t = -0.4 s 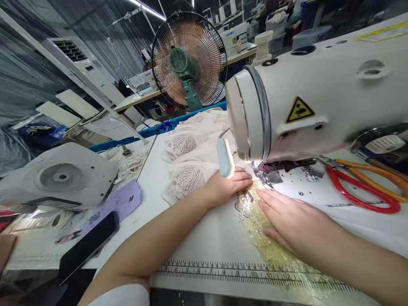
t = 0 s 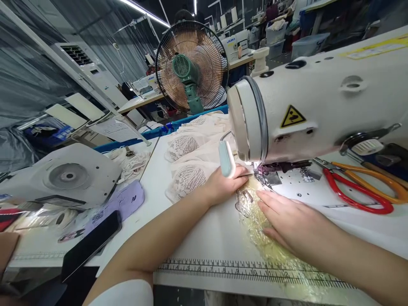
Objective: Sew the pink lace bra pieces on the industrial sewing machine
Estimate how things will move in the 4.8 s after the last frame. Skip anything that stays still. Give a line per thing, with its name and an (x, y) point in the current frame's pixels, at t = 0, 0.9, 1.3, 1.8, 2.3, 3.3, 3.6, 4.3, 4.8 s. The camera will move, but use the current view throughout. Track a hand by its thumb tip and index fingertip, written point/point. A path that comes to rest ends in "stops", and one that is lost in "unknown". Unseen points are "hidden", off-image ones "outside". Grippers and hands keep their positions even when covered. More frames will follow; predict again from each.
pink lace bra: hidden outside outside outside outside (203, 219) (201, 214) (197, 212) (198, 209)
left hand: (244, 181)/(246, 180) outside outside outside outside (264, 223)/(260, 198) (260, 208)/(256, 188) (262, 199)/(255, 183) (256, 193)/(252, 180)
right hand: (264, 221)/(258, 202) outside/(313, 295) outside/(312, 283) outside unknown

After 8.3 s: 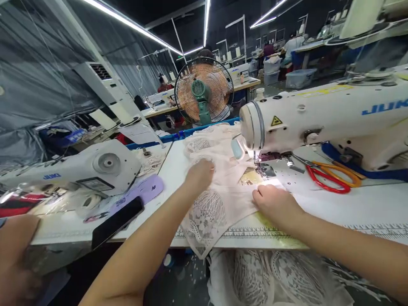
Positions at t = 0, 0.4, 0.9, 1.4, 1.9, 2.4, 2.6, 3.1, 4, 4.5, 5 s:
pink lace bra: (215, 196) (217, 189) (213, 190) (214, 188) (213, 187) (212, 186) (212, 186) (211, 182) (209, 181) (213, 176) (214, 167)
pink lace bra: hidden hidden hidden hidden hidden hidden hidden hidden hidden (258, 258) (267, 276)
left hand: (211, 172)/(214, 173) (248, 160)/(243, 163) (258, 194)/(256, 183) (261, 185)/(255, 176) (263, 186)/(257, 177) (264, 186)/(256, 177) (263, 186)/(256, 177) (259, 178)/(253, 174) (253, 176)/(254, 175) (232, 215)/(223, 211) (217, 206)/(215, 191)
right hand: (258, 196)/(257, 199) (251, 209)/(237, 201) (258, 219)/(247, 209) (264, 206)/(253, 199) (265, 208)/(256, 203) (271, 201)/(272, 201) (272, 200)/(279, 203) (272, 199)/(271, 196) (273, 198)/(264, 190) (278, 213)/(268, 207) (313, 280)/(302, 258)

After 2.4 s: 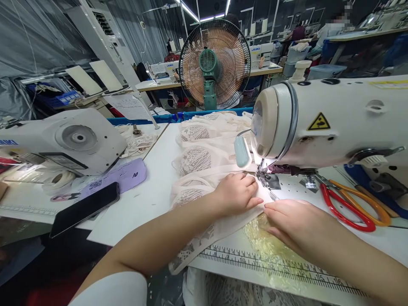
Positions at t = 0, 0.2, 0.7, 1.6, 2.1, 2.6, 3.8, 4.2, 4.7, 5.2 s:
pink lace bra: (201, 187) (202, 186) (202, 181) (200, 178) (203, 178) (202, 169) (208, 149) stops
pink lace bra: hidden hidden hidden hidden (239, 301) (244, 295) outside (196, 210) (197, 201) (200, 199)
left hand: (264, 202)/(255, 187) (263, 202)/(255, 187) (260, 191)/(253, 182) (252, 186)/(254, 184) (217, 235)/(208, 224) (201, 217)/(202, 196) outside/(233, 302) (163, 189)/(164, 187) (257, 212)/(257, 197) (260, 207)/(258, 189)
right hand: (270, 225)/(271, 226) (271, 224)/(280, 230) (271, 221)/(271, 217) (271, 219)/(263, 206) (276, 245)/(264, 233) outside/(286, 283) (334, 273)/(310, 252) (256, 200)/(254, 205) (272, 216)/(260, 210) (276, 230)/(269, 228)

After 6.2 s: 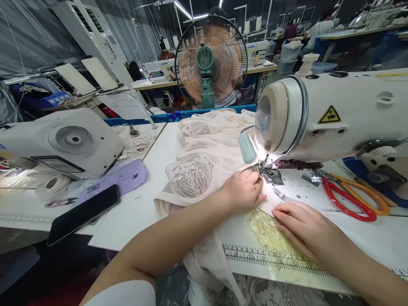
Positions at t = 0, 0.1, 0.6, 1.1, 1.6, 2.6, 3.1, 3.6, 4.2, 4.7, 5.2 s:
pink lace bra: (203, 194) (203, 194) (202, 193) (202, 193) (201, 193) (200, 190) (197, 190) (231, 280) (209, 210) (208, 200) (205, 191)
left hand: (267, 198)/(259, 186) (266, 199)/(260, 188) (261, 193)/(261, 189) (255, 205)/(259, 202) (255, 197)/(262, 194) (246, 181)/(254, 176) (187, 192)/(195, 179) (209, 202)/(198, 203) (253, 173)/(250, 170) (259, 190)/(259, 189) (260, 194)/(258, 184)
right hand: (280, 224)/(273, 219) (281, 224)/(273, 219) (280, 222)/(268, 212) (281, 221)/(267, 210) (282, 220)/(269, 213) (280, 215)/(271, 215) (194, 260)/(194, 233) outside (258, 219)/(248, 209) (245, 225)/(236, 217) (273, 219)/(261, 211)

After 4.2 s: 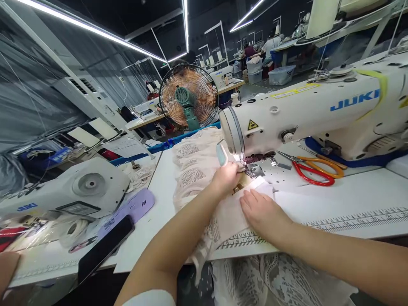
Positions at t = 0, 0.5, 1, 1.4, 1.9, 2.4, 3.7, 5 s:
pink lace bra: (210, 212) (206, 207) (206, 200) (206, 199) (204, 196) (204, 192) (199, 188) (212, 159)
left hand: (238, 173)/(237, 171) (243, 185)/(245, 184) (247, 188)/(246, 181) (247, 187)/(245, 179) (246, 183)/(243, 177) (248, 199)/(251, 190) (239, 172)/(241, 171) (202, 194)/(201, 188)
right hand: (249, 208)/(242, 203) (241, 216)/(233, 212) (258, 204)/(250, 201) (258, 202)/(252, 201) (260, 197)/(253, 196) (259, 199)/(251, 193) (259, 199)/(251, 193) (311, 282)/(301, 263)

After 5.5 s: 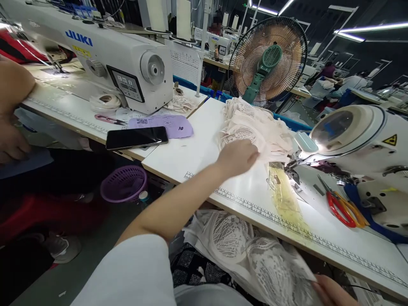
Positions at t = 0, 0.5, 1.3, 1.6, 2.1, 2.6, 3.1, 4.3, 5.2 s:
pink lace bra: (249, 140) (253, 132) stops
pink lace bra: (260, 243) (293, 234) (241, 162) (243, 159) (243, 157) (243, 156) (242, 159) (238, 157) (237, 157)
left hand: (256, 156)/(251, 161) (282, 226)/(278, 201) (287, 190)/(287, 184) (283, 187)/(282, 176) (288, 179)/(283, 170) (288, 182)/(283, 172) (280, 183)/(280, 182) (272, 173)/(280, 180) (272, 173)/(280, 180)

